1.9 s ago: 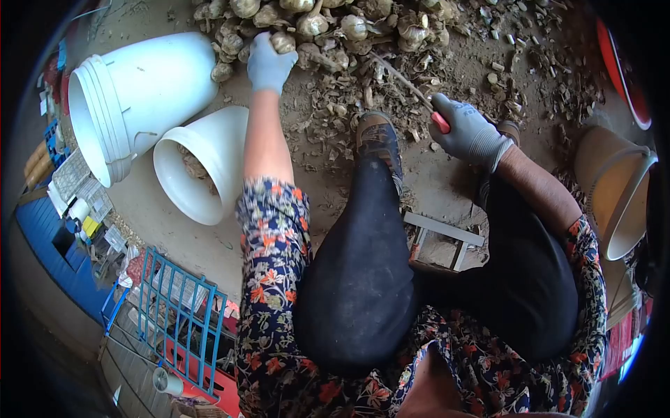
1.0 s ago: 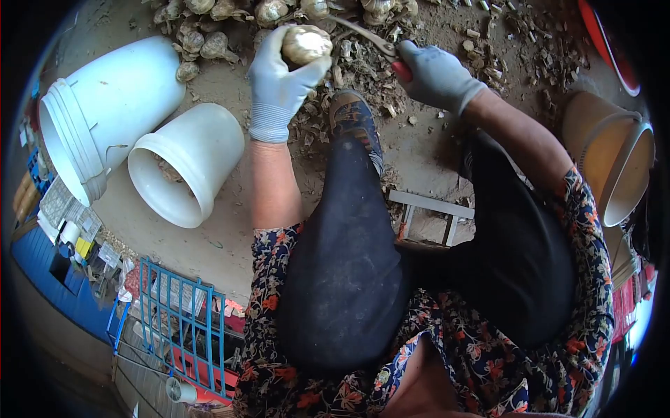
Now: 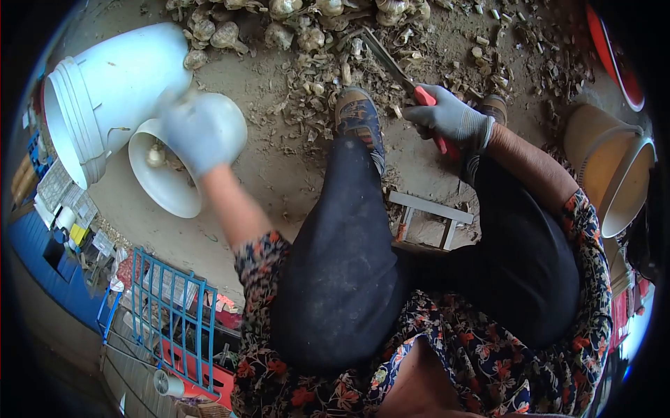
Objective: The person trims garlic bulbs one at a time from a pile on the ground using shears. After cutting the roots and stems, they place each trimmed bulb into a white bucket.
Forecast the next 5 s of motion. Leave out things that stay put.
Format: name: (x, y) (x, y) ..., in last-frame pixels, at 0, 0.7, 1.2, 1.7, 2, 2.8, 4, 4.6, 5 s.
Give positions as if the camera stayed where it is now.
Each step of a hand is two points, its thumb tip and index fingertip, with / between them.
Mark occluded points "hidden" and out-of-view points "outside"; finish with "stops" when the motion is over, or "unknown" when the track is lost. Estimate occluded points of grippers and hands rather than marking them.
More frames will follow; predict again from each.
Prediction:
red-handled shears: (410, 88) (371, 70) (388, 74) (377, 70) (376, 69) (412, 72) (394, 62) (380, 90) (398, 90)
garlic bulb: (277, 37) (307, 52) (306, 46) (314, 50) (307, 51) (154, 157) hidden hidden hidden
garlic bulb: (225, 36) (225, 36) (225, 36) (225, 36) (225, 36) (225, 36) (330, 56) (310, 65) (158, 166)
left hand: (195, 93)/(178, 88) (338, 63)/(309, 50) (299, 61)/(298, 33) (345, 64)/(298, 30) (344, 70)/(292, 36) (162, 144)/(129, 159) (353, 83)/(323, 35) (320, 91)/(297, 50) (160, 156)/(140, 151)
right hand: (403, 114)/(412, 115) (379, 86)/(389, 71) (390, 100)/(404, 75) (379, 99)/(391, 63) (381, 90)/(393, 55) (415, 90)/(427, 82) (403, 80)/(416, 71) (374, 117)/(385, 123) (393, 118)/(404, 121)

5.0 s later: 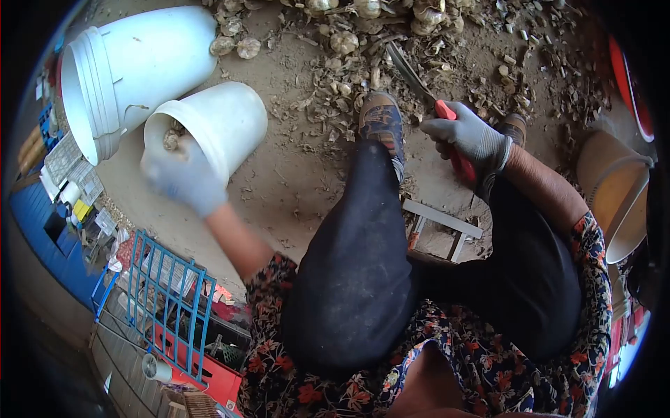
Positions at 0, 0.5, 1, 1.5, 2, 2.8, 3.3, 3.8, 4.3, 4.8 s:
red-handled shears: (429, 100) (412, 81) (443, 84) (427, 82) (414, 89) (441, 99) (426, 86) (421, 104) (434, 107) (430, 98)
garlic bulb: (176, 148) (193, 165) stops
garlic bulb: (248, 48) (295, 35) (332, 40) (364, 56) (356, 76) hidden hidden hidden hidden hidden
garlic bulb: (343, 43) (343, 43) (343, 43) (343, 43) (343, 43) (338, 51) (366, 74) (353, 64) (161, 175) hidden
left hand: (180, 138)/(159, 131) (318, 38)/(296, 32) (331, 44)/(329, 21) (382, 78)/(364, 35) (379, 91)/(357, 58) (357, 60)/(331, 43) (380, 88)/(362, 50) (362, 78)/(350, 44) (181, 152)/(159, 157) (238, 49)/(218, 41)
right hand: (422, 128)/(432, 132) (414, 106)/(429, 92) (439, 103)/(450, 94) (438, 107)/(447, 81) (422, 112)/(436, 100) (448, 122)/(459, 111) (435, 109)/(448, 89) (424, 136)/(435, 120) (426, 126)/(437, 137) (424, 123)/(433, 128)

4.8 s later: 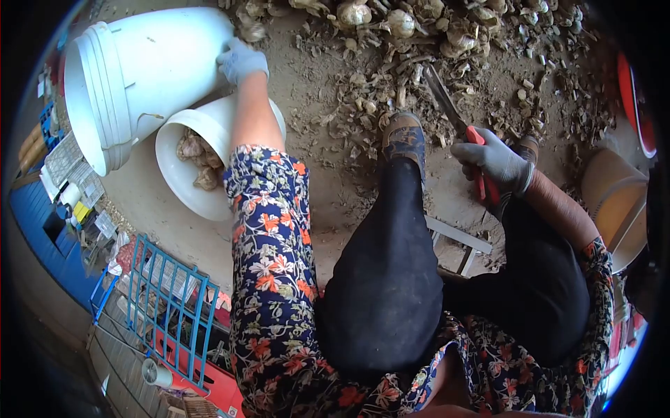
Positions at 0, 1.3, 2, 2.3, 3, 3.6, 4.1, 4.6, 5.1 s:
red-handled shears: (461, 125) (461, 117) (438, 122) (441, 122) (448, 142) (463, 144) (444, 109) (449, 115) (472, 117)
garlic bulb: (230, 47) (325, 91) (377, 114) (382, 119) (397, 156) hidden hidden hidden hidden
garlic bulb: hidden hidden hidden hidden hidden hidden (355, 78) (390, 88) (395, 83)
left hand: (258, 57)/(236, 47) (334, 95)/(311, 78) (394, 139)/(381, 92) (394, 146)/(387, 100) (398, 187)/(407, 140) (248, 97)/(231, 72) (376, 94)/(354, 62) (408, 111)/(384, 70) (416, 99)/(397, 64)
right hand: (454, 150)/(461, 154) (461, 139)/(472, 134) (447, 139)/(455, 111) (454, 143)/(458, 120) (460, 158)/(466, 141) (469, 165)/(476, 152) (449, 132)/(459, 112) (455, 136)/(469, 114) (472, 135)/(479, 128)

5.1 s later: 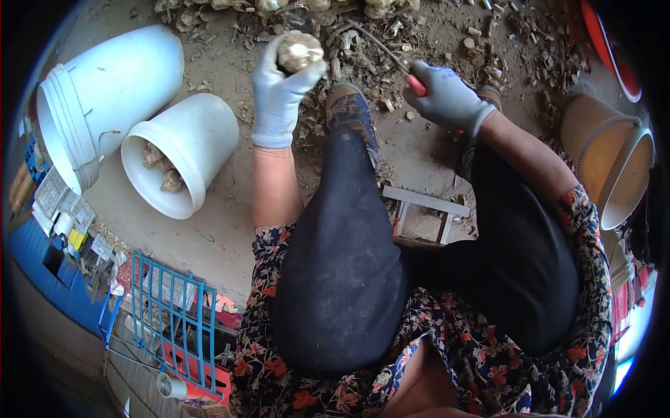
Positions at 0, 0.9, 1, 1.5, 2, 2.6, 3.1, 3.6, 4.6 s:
red-handled shears: (404, 70) (391, 91) (391, 86) (378, 47) (391, 72) (385, 67) (386, 68) (394, 77) (398, 100)
garlic bulb: hidden outside outside (286, 20) (298, 25) (314, 54) (321, 52) (330, 59) (339, 113)
left hand: (322, 62)/(301, 35) (165, 108)/(144, 112) (217, 41)/(197, 45) (314, 29)/(277, 15) (310, 37)/(279, 10) (338, 74)/(303, 34) (353, 74)/(312, 35) (366, 82)/(323, 43) (339, 138)/(352, 88)
right hand: (407, 89)/(415, 80) (391, 125)/(406, 131) (390, 118)/(406, 125) (386, 73)/(399, 56) (390, 107)/(397, 88) (400, 93)/(402, 51) (393, 91)/(406, 62) (411, 97)/(416, 72) (417, 114)/(420, 94)

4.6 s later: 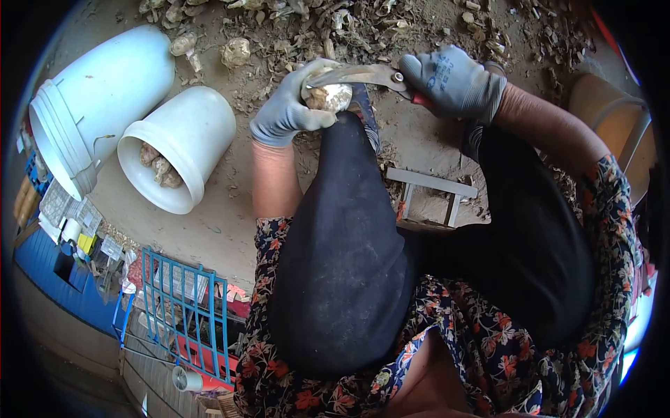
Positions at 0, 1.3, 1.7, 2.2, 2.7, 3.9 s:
red-handled shears: (395, 77) (371, 55) (385, 51) (393, 55) (401, 54) (364, 34)
garlic bulb: (236, 51) (283, 45) (279, 32) (306, 40) (305, 44) hidden
garlic bulb: (184, 44) (184, 44) (184, 44) (184, 44) (184, 44) (250, 32)
left hand: (332, 120)/(343, 67) (307, 52)/(278, 34) (280, 59)/(278, 18) (337, 59)/(290, 21) (333, 54)/(306, 21) (275, 49)/(238, 20)
right hand: (416, 91)/(417, 70) (380, 73)/(391, 61) (393, 78)/(404, 48) (407, 85)/(408, 42) (409, 76)/(420, 61) (376, 59)/(387, 34)

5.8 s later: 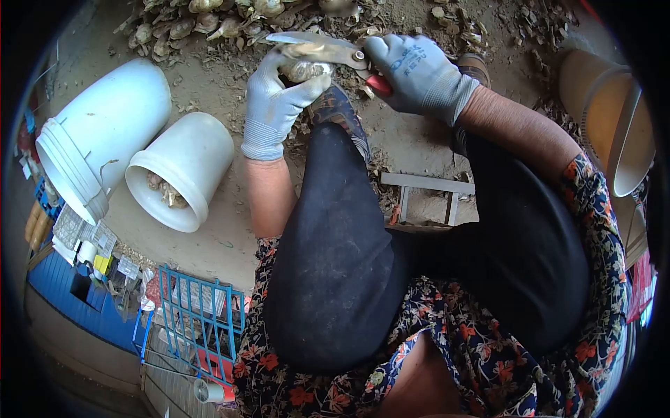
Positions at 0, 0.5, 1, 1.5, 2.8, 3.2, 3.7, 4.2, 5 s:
red-handled shears: (356, 56) (363, 88) (387, 74) (391, 60) (379, 63) (370, 74) (381, 72) (371, 63) (367, 62)
garlic bulb: (306, 65) (276, 86) (153, 199) hidden hidden hidden hidden hidden hidden
garlic bulb: hidden (264, 6) (264, 6) (259, 9) (302, 55) (281, 52) hidden hidden hidden
garlic bulb: hidden hidden hidden hidden hidden hidden hidden (237, 43) (291, 71)
left hand: (332, 80)/(310, 52) (230, 99)/(258, 56) (146, 187)/(139, 176) (275, 18)/(252, 4) (303, 74)/(307, 48) (296, 69)/(274, 40) (153, 167)/(134, 158) (252, 51)/(241, 35) (319, 89)/(303, 54)
right hand: (372, 76)/(378, 52) (364, 124)/(357, 116) (387, 102)/(401, 110) (394, 90)/(404, 90) (390, 82)/(399, 68) (372, 110)/(384, 85) (385, 99)/(397, 93) (382, 85)/(391, 70) (389, 75)/(379, 44)

